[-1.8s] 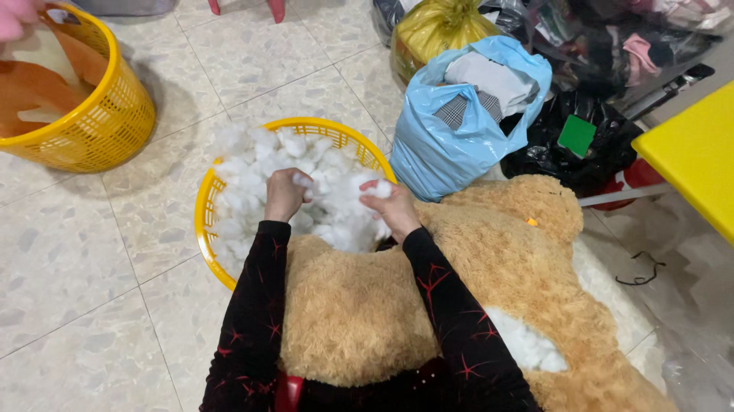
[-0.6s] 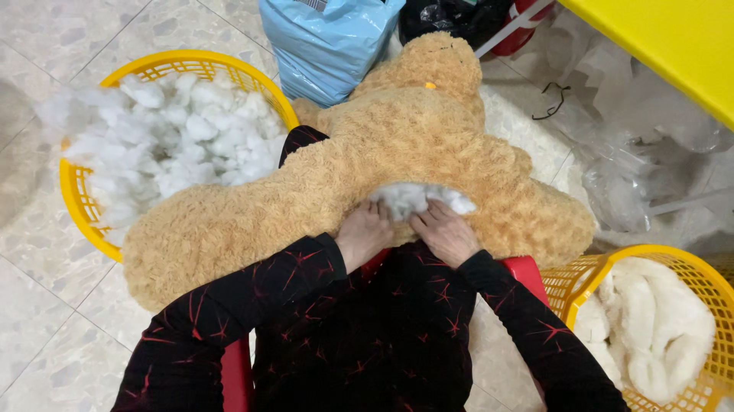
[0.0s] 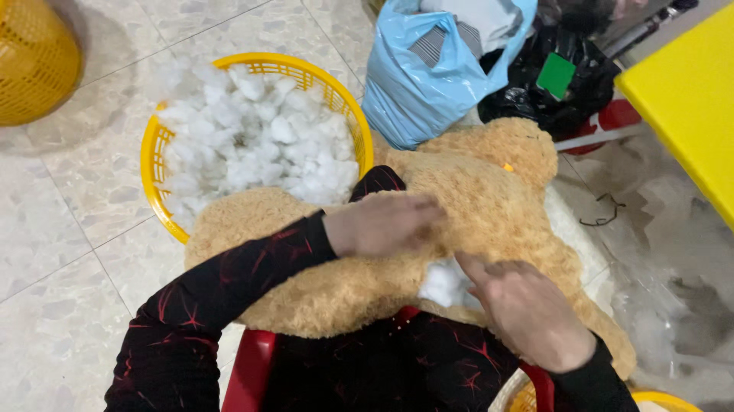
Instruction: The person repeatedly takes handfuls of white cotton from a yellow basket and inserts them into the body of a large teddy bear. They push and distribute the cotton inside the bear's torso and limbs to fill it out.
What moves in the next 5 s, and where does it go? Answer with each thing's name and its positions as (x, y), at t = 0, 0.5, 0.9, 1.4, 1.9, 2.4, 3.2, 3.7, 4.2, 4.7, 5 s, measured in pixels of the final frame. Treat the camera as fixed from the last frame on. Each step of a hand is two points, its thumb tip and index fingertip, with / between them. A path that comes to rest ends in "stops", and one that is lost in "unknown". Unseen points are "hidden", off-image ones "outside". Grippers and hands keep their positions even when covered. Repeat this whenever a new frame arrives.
large tan teddy bear: (453, 235) (453, 235) (453, 235) (453, 235) (453, 235) (453, 235) (453, 235) (453, 235) (467, 231) (461, 226) (461, 235)
handful of white cotton: hidden hidden hidden (319, 105) (372, 128) (331, 117) (426, 153) (539, 253) (502, 286) (486, 284) (482, 290)
left hand: (417, 251)/(434, 219) (331, 187)/(345, 145) (313, 156)/(320, 149) (329, 110)/(331, 94) (353, 170)/(356, 155) (322, 117)/(318, 106) (257, 146)/(254, 142) (515, 274)/(530, 253) (477, 324)/(496, 288) (451, 289)/(477, 266) (443, 319)/(465, 296)
right hand: (476, 296)/(465, 255) (349, 137)/(343, 123) (356, 134)/(351, 126) (349, 123)/(341, 124) (373, 132)/(374, 124) (330, 128)/(338, 113) (449, 140)/(448, 137) (572, 250)/(574, 244) (490, 321)/(511, 288) (497, 319)/(499, 293) (493, 331)/(496, 300)

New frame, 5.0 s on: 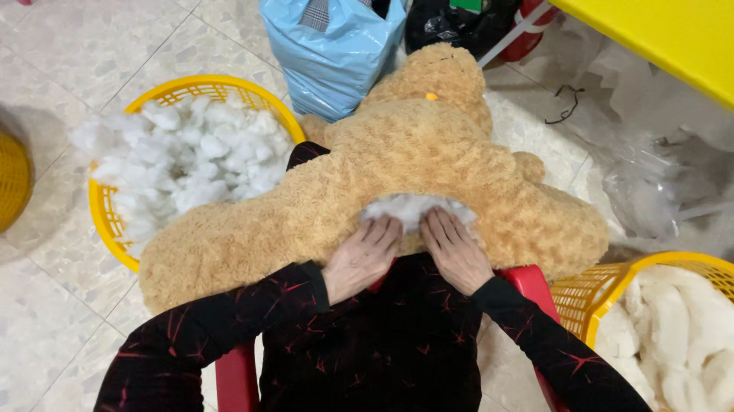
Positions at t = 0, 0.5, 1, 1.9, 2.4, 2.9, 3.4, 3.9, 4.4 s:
handful of white cotton: hidden hidden (236, 113) (277, 104) (402, 206) (403, 209) hidden hidden hidden
left hand: (383, 254)/(392, 225) (377, 240)/(387, 222) (247, 128)/(247, 115) (275, 116)/(270, 92) (380, 246)/(388, 226) (376, 235)/(370, 229) (376, 237)/(378, 230) (366, 186)/(332, 124) (365, 173)/(340, 122)
right hand: (437, 247)/(428, 218) (458, 251)/(438, 216) (256, 126)/(258, 121) (289, 109)/(282, 88) (408, 254)/(410, 222) (403, 236)/(398, 228) (418, 254)/(421, 233) (454, 190)/(496, 133) (448, 182)/(468, 144)

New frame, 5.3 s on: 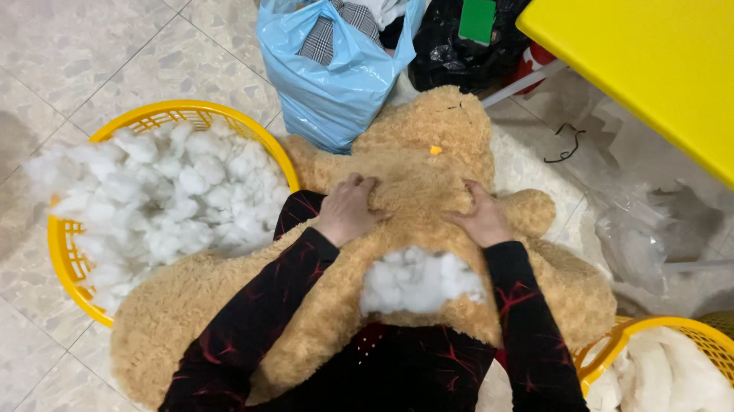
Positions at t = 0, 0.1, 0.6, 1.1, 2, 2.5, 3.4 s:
large tan teddy bear: (415, 223) (417, 237) (421, 238) (430, 243) (424, 244) (427, 218) (406, 224)
left hand: (386, 216)/(374, 185) (380, 228)/(370, 190) (417, 259)/(438, 193) (398, 350)/(423, 298) (386, 322)/(398, 296) (389, 254)/(387, 243) (396, 282)/(388, 248)
right hand: (438, 213)/(463, 175) (458, 231)/(482, 179) (437, 262)/(449, 209) (424, 337)/(433, 292) (455, 323)/(469, 293) (468, 290)/(488, 282) (423, 290)/(430, 262)

